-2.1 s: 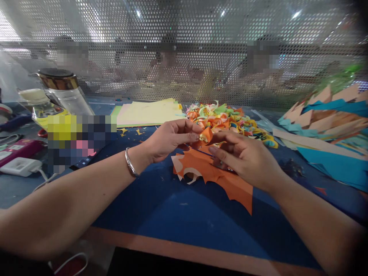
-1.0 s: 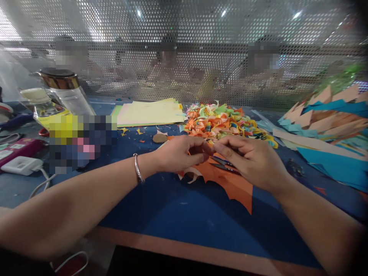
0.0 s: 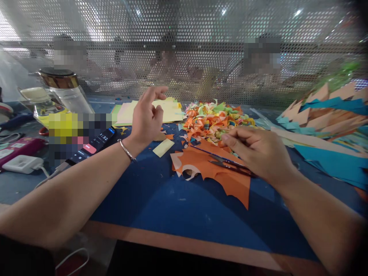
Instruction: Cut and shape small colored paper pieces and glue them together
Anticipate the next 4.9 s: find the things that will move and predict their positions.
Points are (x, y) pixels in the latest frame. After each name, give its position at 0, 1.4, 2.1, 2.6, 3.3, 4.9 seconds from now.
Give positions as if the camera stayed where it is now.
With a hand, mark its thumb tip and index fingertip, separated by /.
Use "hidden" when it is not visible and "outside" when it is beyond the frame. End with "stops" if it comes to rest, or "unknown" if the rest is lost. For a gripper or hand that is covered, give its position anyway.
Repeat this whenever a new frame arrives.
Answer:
orange paper sheet: (213, 169) (213, 169) (211, 168) (206, 158) (196, 112) (202, 94)
dark thread snips: (230, 166) (230, 166) (230, 166) (230, 166) (230, 157) (224, 142)
thin blue stick: (213, 156) (207, 154) (207, 154) (214, 142) hidden hidden
pale pink paper scrap: (177, 162) (177, 162) (177, 162) (182, 164) (198, 144) (199, 156)
left hand: (162, 113)/(170, 96) (192, 159)/(181, 153) (188, 155)/(184, 151) (184, 141)/(182, 141) (168, 111)/(162, 105) (195, 129)/(196, 128)

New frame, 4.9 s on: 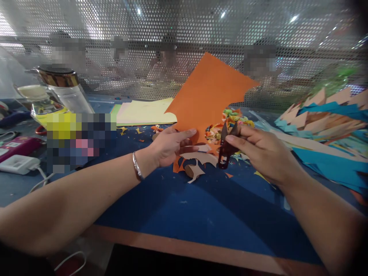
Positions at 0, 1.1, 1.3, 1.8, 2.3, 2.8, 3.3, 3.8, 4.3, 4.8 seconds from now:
orange paper sheet: (207, 96) (191, 122) (198, 129) (209, 137) (222, 130) (220, 127) (223, 125) (221, 118) (226, 145) (205, 133)
dark thread snips: (227, 144) (241, 134) (242, 134) (243, 131) (270, 124) (262, 126) (249, 129) (247, 131) (258, 129) (246, 132)
brown oval cardboard template: (156, 136) (156, 136) (156, 136) (156, 136) (156, 136) (162, 140) (208, 138) (211, 140) (221, 136) (216, 139)
left hand: (197, 131)/(197, 129) (198, 128)/(204, 131) (201, 128)/(209, 130) (224, 143)/(220, 146) (170, 128)/(170, 130) (164, 141)/(160, 130) (208, 149)/(204, 122) (216, 152)/(206, 131) (205, 127)/(187, 121) (219, 134)/(219, 145)
right hand: (224, 136)/(226, 145) (235, 126)/(229, 134) (234, 126)/(231, 133) (228, 126)/(232, 132) (239, 125)/(255, 126) (236, 128)/(247, 127) (225, 129)/(234, 130) (225, 129)/(232, 132) (229, 130)/(239, 128) (224, 132)/(234, 134)

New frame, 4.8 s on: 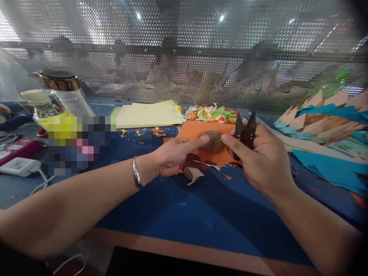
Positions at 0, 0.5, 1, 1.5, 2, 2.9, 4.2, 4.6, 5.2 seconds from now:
orange paper sheet: (204, 135) (198, 133) (194, 133) (193, 131) (193, 131) (192, 124) (201, 124) (202, 124) (220, 109)
dark thread snips: (244, 134) (234, 141) (228, 149) (227, 154) (226, 154) (227, 137) (228, 141) (227, 141) hidden
brown oval cardboard template: (212, 142) (207, 143) (207, 145) (201, 150) (202, 149) (196, 137) (199, 144) (198, 143) (197, 142)
left hand: (217, 136)/(218, 147) (213, 139)/(206, 153) (209, 138)/(208, 153) (199, 135)/(206, 146) (208, 150)/(208, 151) (202, 139)/(201, 142) (217, 148)/(209, 146) (216, 146)/(205, 138) (217, 151)/(208, 136)
right hand: (222, 134)/(232, 136) (213, 144)/(222, 136) (204, 155)/(211, 140) (204, 160)/(205, 143) (205, 160)/(204, 143) (218, 141)/(217, 148) (217, 143)/(216, 154) (217, 143)/(218, 154) unknown

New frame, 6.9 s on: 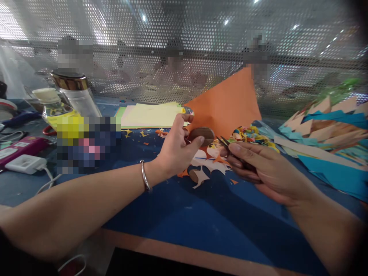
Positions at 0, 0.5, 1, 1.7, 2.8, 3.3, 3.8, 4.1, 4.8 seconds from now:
orange paper sheet: hidden hidden (236, 115) (239, 119) hidden (239, 134) (224, 133) (222, 135) (219, 128)
brown oval cardboard template: hidden hidden (212, 149) (211, 148) hidden (209, 153) (208, 154) (211, 154) (205, 141)
right hand: (228, 143)/(234, 162) (227, 146)/(233, 163) (225, 146)/(235, 163) (226, 146)/(231, 163) (224, 150)/(230, 165) (222, 153)/(228, 168) (215, 158)/(221, 160) (216, 158)/(222, 157) (228, 144)/(224, 161)

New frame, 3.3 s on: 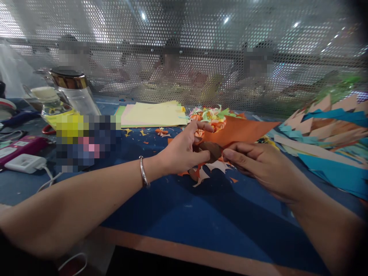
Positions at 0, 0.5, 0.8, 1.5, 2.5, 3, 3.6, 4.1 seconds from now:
orange paper sheet: (239, 132) (224, 132) (222, 134) (219, 127) (227, 134) (231, 133) stops
brown oval cardboard template: (209, 152) (207, 153) (211, 153) (205, 140) (212, 149) stops
left hand: (210, 159)/(211, 133) (213, 159)/(210, 134) (218, 159)/(209, 136) (215, 142)/(207, 137) (222, 154)/(209, 150) (222, 153)/(213, 150) (222, 154)/(217, 150) (223, 154)/(218, 149)
right hand: (222, 152)/(228, 166) (214, 156)/(221, 159) (216, 157)/(221, 156) (228, 142)/(224, 159) (225, 147)/(227, 165) (227, 148)/(230, 165) stops

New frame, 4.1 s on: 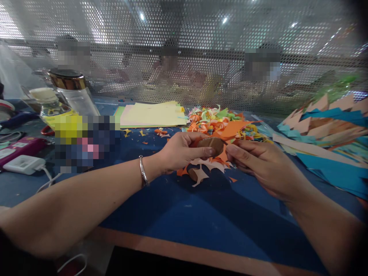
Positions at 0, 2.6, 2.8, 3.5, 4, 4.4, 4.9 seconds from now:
orange paper sheet: (229, 132) (213, 142) (213, 141) (211, 140) hidden hidden hidden
brown oval cardboard template: (211, 147) (207, 156) (208, 156) (210, 153) (212, 146) (214, 149) (214, 150)
left hand: (221, 154)/(217, 149) (214, 166)/(205, 164) (212, 165)/(210, 164) (220, 164)/(213, 154) (219, 153)/(214, 148) (225, 159)/(218, 156) (223, 159)/(218, 157)

